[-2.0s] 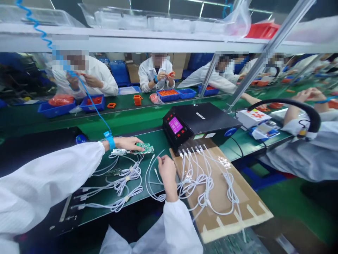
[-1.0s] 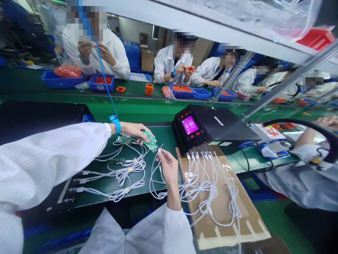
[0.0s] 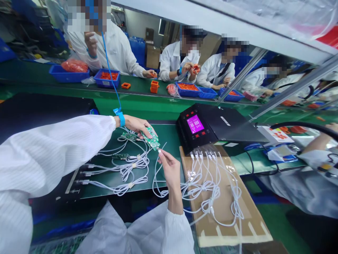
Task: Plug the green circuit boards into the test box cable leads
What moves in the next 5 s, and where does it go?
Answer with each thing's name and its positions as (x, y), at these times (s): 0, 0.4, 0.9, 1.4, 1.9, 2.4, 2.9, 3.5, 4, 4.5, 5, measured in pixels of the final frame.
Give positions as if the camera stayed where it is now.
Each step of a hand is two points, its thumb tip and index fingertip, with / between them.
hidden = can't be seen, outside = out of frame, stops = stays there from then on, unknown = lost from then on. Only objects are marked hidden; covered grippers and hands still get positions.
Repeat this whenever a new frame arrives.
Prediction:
bunch of green circuit boards: (150, 135) (151, 136) (150, 135) (152, 137) (161, 128) (154, 122) (158, 126) (156, 126) (157, 128) (159, 131) (160, 134)
green circuit board: (155, 143) (155, 145) (154, 143) (156, 145) (163, 136) (167, 136) (166, 136) (162, 134) (160, 138) (163, 137) (163, 137)
white test cable: (155, 176) (156, 177) (155, 176) (156, 177) (155, 175) (155, 172) (154, 172) (153, 168) (150, 170) stops
thin gray stick tool: (164, 146) (164, 146) (164, 146) hidden hidden hidden hidden (164, 145) (166, 142) (170, 139) (171, 141)
left hand: (152, 139)/(157, 139) (153, 142)/(157, 141) (155, 139)/(156, 140) (159, 143)/(156, 140) (171, 128)/(166, 133) (166, 118)/(161, 125) (172, 133)/(159, 131) (166, 132)/(155, 129) (164, 134)/(159, 132) (167, 137)/(163, 136) (166, 137)/(166, 136)
right hand: (159, 153)/(158, 149) (158, 155)/(157, 151) (157, 153)/(156, 152) (157, 148)/(160, 140) (161, 142)/(166, 135) (166, 142)/(167, 139) (163, 148)/(161, 148) (163, 143)/(161, 147) (166, 144)/(165, 144) (170, 137)/(169, 136) (170, 137)/(168, 136)

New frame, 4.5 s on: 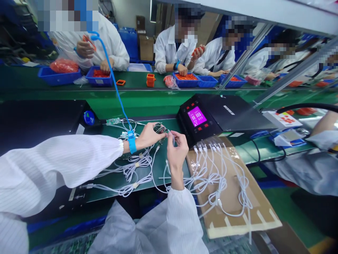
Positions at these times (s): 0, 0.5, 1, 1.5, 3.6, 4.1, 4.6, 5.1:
bunch of green circuit boards: (159, 128) (160, 131) (164, 133) (164, 135) (170, 146) (167, 145) (166, 144) (165, 138)
white test cable: (152, 170) (152, 170) (152, 171) (153, 172) (155, 176) (156, 171) stops
white test cable: hidden hidden hidden (164, 177) (168, 179) (179, 172) (195, 165) (182, 166)
thin gray stick tool: (172, 135) (173, 137) (176, 139) (177, 140) (163, 171) (171, 160) (191, 156) (178, 165)
left hand: (168, 134)/(164, 133) (167, 133)/(167, 133) (169, 136)/(170, 136) (169, 138)/(172, 138) (180, 145)/(177, 148) (180, 145)/(173, 145) (176, 145)/(171, 146) (179, 139)/(168, 140)
right hand: (171, 134)/(170, 132) (171, 133)/(169, 133) (174, 134)/(172, 132) (177, 136)/(174, 136) (173, 173)/(169, 168) (176, 167)/(173, 165) (188, 156)/(181, 156) (177, 162)/(173, 162)

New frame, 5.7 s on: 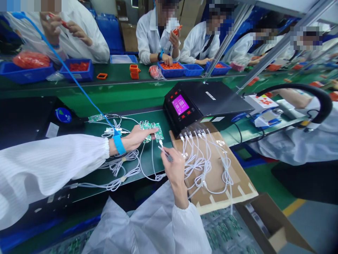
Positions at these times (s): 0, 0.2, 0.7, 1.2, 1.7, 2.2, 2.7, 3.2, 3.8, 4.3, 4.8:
bunch of green circuit boards: (147, 131) (144, 128) (146, 129) (146, 129) (148, 131) (148, 129) (153, 134) (155, 137) (156, 140) (157, 142) (158, 143)
green circuit board: (158, 132) (156, 129) (157, 130) (157, 131) (159, 132) (158, 133) (160, 137) (161, 140) (161, 140) stops
white test cable: (164, 152) (165, 153) (164, 152) (164, 152) (165, 154) (163, 158) (156, 159) (157, 159) (156, 159) (156, 161) (155, 163)
thin gray stick tool: (165, 152) (165, 153) (164, 153) (163, 152) (164, 153) (174, 150) (172, 144) (173, 144) stops
left hand: (162, 129)/(154, 134) (160, 125)/(152, 132) (159, 127)/(154, 132) (161, 129)/(154, 132) (165, 132)/(155, 133) (164, 133)/(155, 133) (167, 138)/(162, 139) (168, 140)/(166, 139) (165, 143)/(168, 138) (164, 145)/(162, 146) (164, 147)/(161, 147)
right hand: (164, 151)/(160, 150) (164, 151)/(161, 150) (163, 151)/(161, 150) (163, 151)/(160, 150) (164, 152)/(161, 150) (171, 148)/(167, 147) (170, 142)/(169, 140) stops

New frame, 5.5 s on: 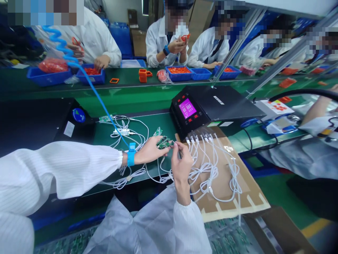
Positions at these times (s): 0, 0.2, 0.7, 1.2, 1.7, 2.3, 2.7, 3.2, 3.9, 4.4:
bunch of green circuit boards: (163, 143) (164, 144) (165, 144) (163, 135) (153, 133) (160, 156) (162, 159) (161, 159) (162, 157) (181, 151)
white test cable: (161, 165) (161, 166) (159, 167) (160, 159) (161, 158) hidden hidden hidden hidden hidden
white test cable: hidden hidden hidden hidden hidden (175, 180) (174, 181) (174, 179) (179, 182) (186, 178)
thin gray stick tool: (177, 148) (177, 148) (176, 149) (181, 144) (179, 164) (176, 189) (172, 186) (175, 201) (184, 193) (194, 195)
left hand: (171, 148)/(170, 147) (170, 149)/(169, 148) (169, 148)/(167, 149) (171, 143)/(170, 140) (167, 135)/(159, 137) (169, 158)/(167, 158) (170, 161)/(167, 162) (170, 162)/(166, 162) (169, 154)/(167, 158) (192, 153)/(181, 143)
right hand: (176, 145)/(174, 143) (176, 146)/(174, 143) (175, 146)/(173, 143) (179, 140)/(177, 138) (172, 136)/(173, 133) (176, 191)/(177, 183) (180, 192)/(175, 181) (176, 197)/(175, 187) (186, 188)/(182, 186) (188, 181)/(187, 180)

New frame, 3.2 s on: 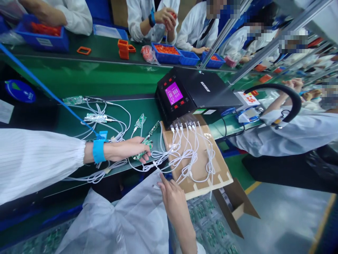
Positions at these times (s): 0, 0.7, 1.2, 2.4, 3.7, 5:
bunch of green circuit boards: (143, 149) (144, 147) (165, 139) (164, 139) (165, 139) (173, 142)
green circuit board: hidden hidden hidden (170, 145) (174, 149) (177, 149)
white test cable: (157, 167) (162, 170) (169, 166) (172, 161) (175, 160) (173, 165)
thin gray stick tool: (157, 187) (166, 180) (175, 182) (176, 184) (177, 177) (186, 170)
left hand: (153, 151)/(149, 151) (152, 143)/(150, 147) (176, 141)/(165, 131) (175, 140)/(169, 135) (182, 146)/(170, 143) (183, 146)/(177, 142)
right hand: (158, 183)/(158, 174) (168, 175)/(165, 173) (170, 168)/(170, 168) (173, 167)/(174, 165) (176, 164)/(177, 161) (196, 163)/(190, 155)

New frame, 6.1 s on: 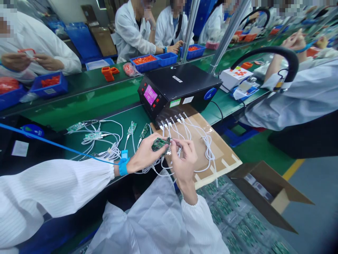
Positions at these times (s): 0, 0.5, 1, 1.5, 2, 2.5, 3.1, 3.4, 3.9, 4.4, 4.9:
bunch of green circuit boards: (160, 144) (160, 144) (163, 143) (165, 145) (166, 143) (164, 137) (153, 133) (150, 136) (158, 144) (166, 148) (164, 146)
green circuit board: (165, 145) (165, 144) (167, 144) (168, 145) (170, 144) (167, 141) (159, 141) (155, 144) hidden hidden hidden
white test cable: (162, 162) (161, 163) (160, 163) (162, 164) (162, 164) (161, 157) (156, 152) hidden hidden hidden hidden
white test cable: (155, 169) (155, 169) (155, 169) (155, 169) (155, 169) (155, 169) (155, 169) (153, 170) (156, 173) (173, 168) (171, 167)
left hand: (168, 144)/(170, 141) (169, 144)/(172, 142) (170, 144)/(173, 143) (172, 146)/(174, 147) (174, 145)/(175, 145) (171, 140)/(171, 135) (162, 134)/(158, 131) (158, 136)/(155, 138) (169, 139)/(166, 149) (173, 144)/(173, 145) (172, 142)/(173, 144)
right hand: (174, 142)/(172, 140) (174, 143)/(172, 140) (175, 142)/(173, 140) (177, 142)/(175, 141) (179, 143)/(178, 141) (165, 161)/(164, 161) (159, 156)/(157, 155) (158, 165)/(160, 164) (160, 176)/(158, 175) (172, 173)/(171, 171) (170, 171)/(169, 171)

